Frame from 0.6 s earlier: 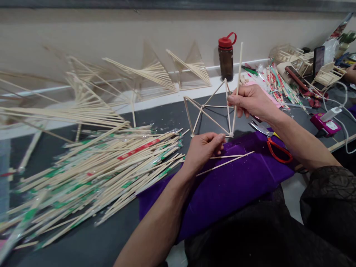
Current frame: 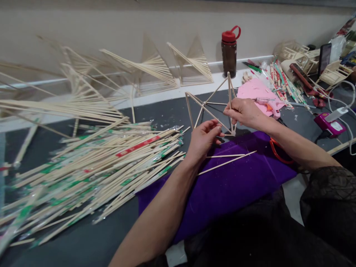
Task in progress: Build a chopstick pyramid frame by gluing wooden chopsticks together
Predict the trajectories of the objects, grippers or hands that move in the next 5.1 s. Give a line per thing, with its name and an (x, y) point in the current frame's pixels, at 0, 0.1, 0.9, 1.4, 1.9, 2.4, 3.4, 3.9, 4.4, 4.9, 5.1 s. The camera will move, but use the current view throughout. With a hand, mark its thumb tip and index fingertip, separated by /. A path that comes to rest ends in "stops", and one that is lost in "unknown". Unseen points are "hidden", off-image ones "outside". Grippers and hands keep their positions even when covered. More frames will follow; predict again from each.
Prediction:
wooden chopstick: (230, 102) (229, 103) (223, 106) (218, 108) (214, 110) (213, 108) (209, 112) stops
left hand: (224, 127)/(221, 124) (225, 128)/(223, 125) (225, 124)/(223, 122) (225, 122)/(223, 123) (185, 102)/(183, 96) (193, 95)/(192, 92) (193, 98)/(190, 93) stops
right hand: (222, 112)/(227, 119) (223, 112)/(226, 119) (222, 114)/(221, 117) (220, 116)/(221, 117) (216, 117)/(216, 120) (219, 116)/(218, 120) (216, 118)/(214, 123) (218, 119)/(216, 124) stops

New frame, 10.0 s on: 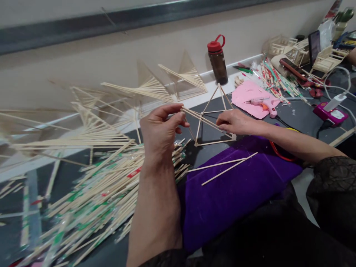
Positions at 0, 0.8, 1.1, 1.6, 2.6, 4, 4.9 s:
right hand: (222, 126)/(218, 130) (237, 134)/(234, 135) (237, 135)/(234, 138) stops

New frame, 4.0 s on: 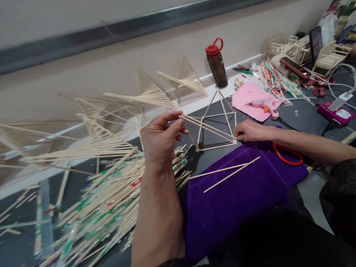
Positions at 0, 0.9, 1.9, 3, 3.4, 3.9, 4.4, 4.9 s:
right hand: (240, 137)/(238, 142) (239, 139)/(237, 143) (239, 138)/(237, 142) (239, 139)/(238, 144) (235, 142)/(233, 146) stops

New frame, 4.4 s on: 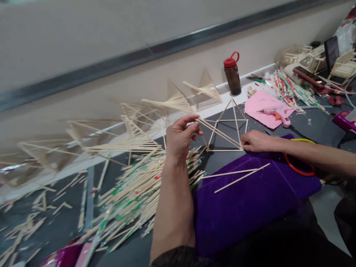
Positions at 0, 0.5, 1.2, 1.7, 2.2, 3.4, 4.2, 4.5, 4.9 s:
wooden chopstick: hidden hidden hidden (214, 123) (206, 149) (224, 175) (219, 176) stops
pink hot glue gun: (276, 113) (276, 113) (276, 113) (276, 113) (276, 113) (277, 109) (280, 96) (281, 89) (286, 85)
pink paper sheet: (268, 109) (268, 109) (268, 109) (268, 109) (268, 109) (268, 109) (266, 102) (266, 96) (268, 101)
left hand: (201, 123)/(199, 118) (201, 123)/(200, 118) (192, 120)/(186, 114) (209, 112)/(211, 105) (211, 125)/(209, 125) (236, 159)/(235, 153) (229, 155)/(230, 153) stops
right hand: (246, 146)/(244, 149) (244, 146)/(243, 147) (247, 145)/(245, 147) (241, 158)/(245, 158) (254, 173)/(258, 175) (283, 113)/(285, 116) (280, 100)/(284, 103) (284, 96)/(286, 97) unknown

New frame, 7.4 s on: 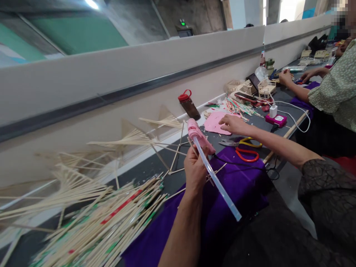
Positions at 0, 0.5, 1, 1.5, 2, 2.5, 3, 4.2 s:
wooden chopstick: (204, 171) (202, 168) (204, 167) (203, 165) (202, 167) (200, 159) (198, 159) (179, 168)
pink hot glue gun: (197, 135) (193, 136) (196, 135) (195, 137) (196, 139) (197, 139) (198, 137) (203, 127)
pink paper sheet: (221, 122) (222, 121) (220, 125) (216, 117) (214, 119) (220, 113) (216, 115) (216, 115)
left hand: (210, 144)/(208, 149) (207, 144)/(203, 148) (210, 144)/(205, 148) (206, 145)/(205, 148) (208, 146)/(203, 151) (208, 145)/(205, 149) (209, 146)/(206, 149) (181, 152)/(185, 150)
right hand: (221, 127)/(218, 125) (226, 130)/(224, 129) (221, 136)/(219, 136) (216, 128)/(213, 128) (218, 131)/(214, 134) (224, 124)/(220, 126) (216, 131)/(213, 130) (200, 133)/(198, 142)

